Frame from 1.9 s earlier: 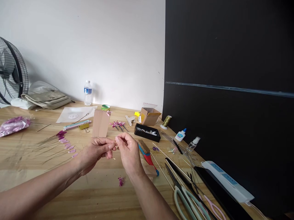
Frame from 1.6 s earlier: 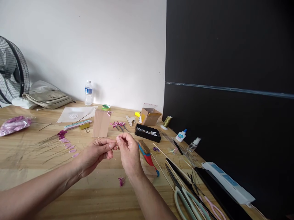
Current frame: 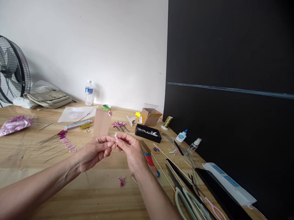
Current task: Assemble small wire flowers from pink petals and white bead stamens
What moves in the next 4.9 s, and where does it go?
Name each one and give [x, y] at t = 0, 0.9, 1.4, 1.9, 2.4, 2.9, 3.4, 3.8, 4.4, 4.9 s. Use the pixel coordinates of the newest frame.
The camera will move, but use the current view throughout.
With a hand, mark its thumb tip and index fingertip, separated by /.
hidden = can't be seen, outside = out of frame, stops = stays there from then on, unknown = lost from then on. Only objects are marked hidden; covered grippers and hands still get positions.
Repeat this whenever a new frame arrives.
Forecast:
wire flower with pink petals and white bead: [116, 139] [112, 135] [108, 133] [110, 133] [110, 134] [110, 134] [110, 133] [107, 130] [109, 134] [108, 133]
left hand: [115, 143]/[116, 141] [113, 139]/[115, 141] [113, 137]/[109, 141] [112, 138]/[110, 140] [111, 137]/[109, 143] [112, 138]/[110, 142] [112, 137]/[110, 141] [109, 133]/[107, 137] [112, 137]/[110, 142] [110, 136]/[108, 143]
right hand: [115, 139]/[115, 138] [110, 142]/[109, 143] [108, 143]/[110, 144] [108, 143]/[110, 143] [108, 144]/[109, 146] [107, 144]/[108, 147] [106, 146]/[106, 149] [109, 141]/[112, 142] [108, 142]/[108, 145] [108, 140]/[107, 145]

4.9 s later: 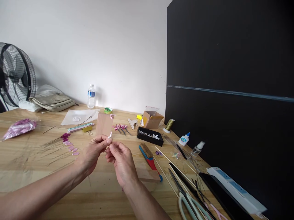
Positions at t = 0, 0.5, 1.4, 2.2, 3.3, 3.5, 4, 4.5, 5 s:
wire flower with pink petals and white bead: [110, 136] [113, 139] [115, 143] [119, 146] [118, 144] stops
left hand: [113, 139]/[110, 146] [115, 142]/[112, 147] [116, 145]/[113, 149] [118, 149]/[118, 153] [118, 147]/[118, 152] [117, 147]/[118, 151] [118, 146]/[118, 151] [119, 145]/[117, 148] [118, 144]/[116, 147]
right hand: [111, 143]/[110, 148] [110, 146]/[111, 149] [113, 147]/[114, 146] [118, 146]/[118, 148] [118, 142]/[118, 146] stops

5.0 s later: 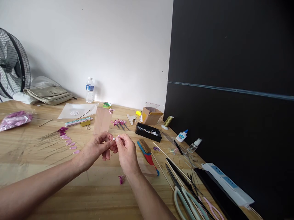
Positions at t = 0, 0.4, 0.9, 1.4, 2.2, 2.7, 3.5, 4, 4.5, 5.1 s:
wire flower with pink petals and white bead: [115, 139] [115, 138] [116, 138] [115, 138] [115, 138] [117, 138] [116, 137] [115, 137] [114, 137] [110, 133]
right hand: [116, 136]/[115, 140] [116, 136]/[115, 139] [118, 136]/[116, 140] [117, 137]/[115, 141] [114, 138]/[114, 141] [115, 138]/[115, 140] [116, 137]/[116, 138] [116, 137]/[115, 139] [115, 137]/[114, 138] [106, 142]/[107, 146]

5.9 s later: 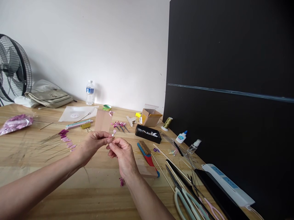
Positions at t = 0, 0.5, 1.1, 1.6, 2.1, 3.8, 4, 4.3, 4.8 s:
wire flower with pink petals and white bead: [113, 134] [114, 135] [114, 136] [114, 138] [95, 111] [48, 73] [67, 85] [77, 94] [93, 112]
left hand: [114, 139]/[113, 142] [114, 138]/[112, 143] [115, 139]/[113, 143] [115, 140]/[114, 144] [97, 116]/[95, 116] [53, 79]/[48, 80] [69, 90]/[66, 90] [79, 98]/[77, 99] [93, 116]/[91, 117]
right hand: [110, 142]/[110, 146] [108, 142]/[108, 147] [108, 143]/[108, 147] [108, 145]/[108, 146] [101, 144]/[102, 143] unknown

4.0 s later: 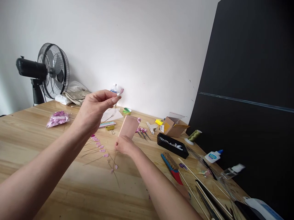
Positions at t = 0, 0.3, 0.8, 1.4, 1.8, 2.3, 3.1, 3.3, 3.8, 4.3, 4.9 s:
wire flower with pink petals and white bead: [120, 94] [126, 102] [134, 120] [134, 117] [134, 115] [131, 111] [140, 126] [144, 131] [149, 140] [147, 139] [153, 145]
left hand: [120, 98]/[119, 99] [126, 106]/[125, 107] [134, 124]/[132, 125] [133, 121]/[132, 121] [133, 119]/[131, 119] [130, 115]/[128, 115] [139, 129]/[136, 131] [144, 136]/[141, 137] [148, 143]/[147, 144] [146, 142]/[146, 144] [153, 148]/[152, 151]
right hand: [114, 145]/[116, 142] [119, 146]/[117, 147] [116, 159]/[114, 162] [120, 156]/[115, 160] [116, 156]/[117, 161] [125, 157]/[119, 159] [148, 143]/[147, 143] [153, 139]/[153, 139] [151, 140]/[152, 141] [169, 138]/[167, 142] [160, 147]/[161, 150]

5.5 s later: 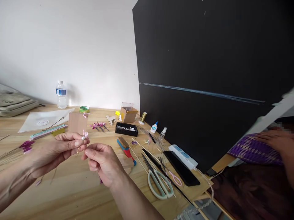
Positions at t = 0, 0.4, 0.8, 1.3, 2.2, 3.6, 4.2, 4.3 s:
wire flower with pink petals and white bead: [84, 137] [83, 133] [81, 129] [85, 136] [87, 141] [87, 136] [88, 141] [87, 141]
large scissors with mint-green handles: [157, 177] [157, 177] [157, 175] [141, 178] [114, 173] [153, 177] [153, 180] [153, 181]
left hand: [85, 142]/[84, 141] [83, 140]/[80, 136] [81, 135]/[78, 134] [85, 139]/[84, 142] [87, 143]/[86, 148] [87, 139]/[86, 140] [88, 145]/[87, 144] [87, 145]/[86, 145]
right hand: [84, 149]/[83, 151] [143, 173]/[140, 177] [163, 183]/[160, 180] [140, 191]/[133, 167] [118, 173]/[118, 176] [157, 176]/[152, 174] [109, 152]/[107, 150] [95, 152]/[97, 145]

